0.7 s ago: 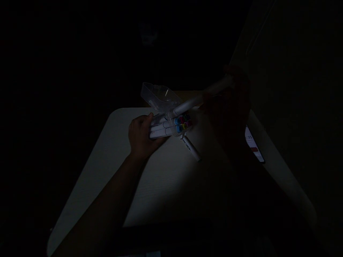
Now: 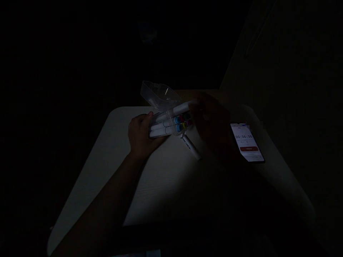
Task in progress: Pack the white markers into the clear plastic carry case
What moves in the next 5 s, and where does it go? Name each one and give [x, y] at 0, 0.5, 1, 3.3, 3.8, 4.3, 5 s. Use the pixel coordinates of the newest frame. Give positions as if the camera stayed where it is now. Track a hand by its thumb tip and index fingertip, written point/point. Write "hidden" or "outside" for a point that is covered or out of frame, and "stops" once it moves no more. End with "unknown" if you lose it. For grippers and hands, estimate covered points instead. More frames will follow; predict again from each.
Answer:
white marker with white cap: [177, 110] [168, 114] [167, 115] hidden hidden hidden hidden
white marker with green cap: [191, 146] [191, 146] [191, 146] hidden hidden [180, 110] [164, 116]
right hand: [191, 105]/[187, 97] [191, 108]/[184, 104] [187, 131]/[190, 131] unknown

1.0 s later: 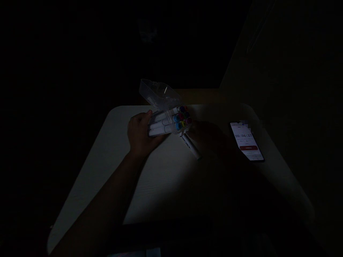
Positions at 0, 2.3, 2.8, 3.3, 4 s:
white marker with green cap: [190, 145] hidden hidden [178, 108] [163, 115]

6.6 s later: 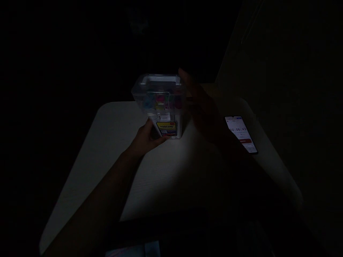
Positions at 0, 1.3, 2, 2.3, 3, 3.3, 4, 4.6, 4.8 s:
right hand: [188, 103]/[173, 75] [169, 110]/[150, 95] [171, 110]/[153, 94] [167, 115]/[148, 95] [167, 115]/[149, 90] [167, 110]/[149, 91] [168, 112]/[148, 92] [165, 118]/[149, 94] [164, 111]/[149, 93]

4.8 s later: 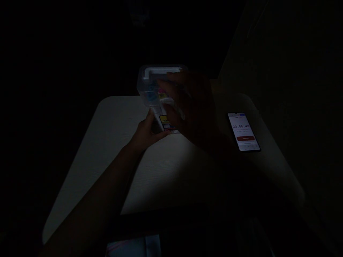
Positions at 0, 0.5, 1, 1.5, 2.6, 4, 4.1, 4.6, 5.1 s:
clear plastic marker case: [162, 100] [163, 101] [163, 101] [163, 101] [170, 103] [168, 102] [167, 101] [165, 102] [164, 101]
left hand: [171, 133]/[161, 108] [172, 134]/[161, 110] [172, 134]/[161, 110] [172, 134]/[161, 109] [148, 120]/[141, 110] [171, 133]/[163, 113] stops
right hand: [167, 104]/[151, 84] [169, 96]/[151, 84] [170, 96]/[151, 83] [173, 98]/[155, 82] [191, 114]/[192, 106] unknown

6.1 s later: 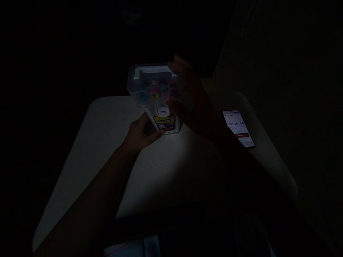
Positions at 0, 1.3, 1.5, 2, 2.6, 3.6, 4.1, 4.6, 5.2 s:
clear plastic marker case: [160, 102] [162, 106] [162, 107] [159, 109] [151, 108] [160, 110] [164, 116] [163, 113] [157, 111]
left hand: [165, 132]/[158, 114] [166, 135]/[161, 120] [166, 135]/[161, 122] [165, 132]/[161, 125] [167, 138]/[165, 131] [169, 139]/[163, 125] unknown
right hand: [166, 101]/[163, 68] [187, 77]/[176, 53] [189, 76]/[174, 57] [167, 99]/[151, 77] [166, 102]/[152, 80] [165, 96]/[168, 63] [181, 72]/[176, 60] [186, 73]/[176, 81] [154, 103]/[144, 95]

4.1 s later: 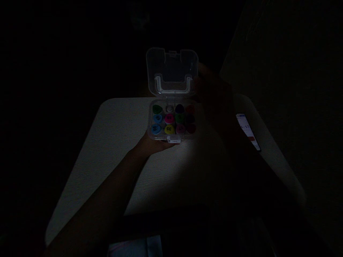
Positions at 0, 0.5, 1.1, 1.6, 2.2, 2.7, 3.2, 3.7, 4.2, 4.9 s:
clear plastic marker case: [172, 118] [171, 116] [166, 114] [174, 108] [169, 113] [166, 115] stops
right hand: [193, 78]/[188, 67] [199, 79]/[187, 86] [167, 107]/[158, 99] [190, 100]/[177, 88] [197, 109]/[188, 99] [187, 111]/[181, 104] [189, 113]/[185, 112] [186, 115]/[182, 114] [198, 108]/[193, 110] [192, 114]/[185, 109]

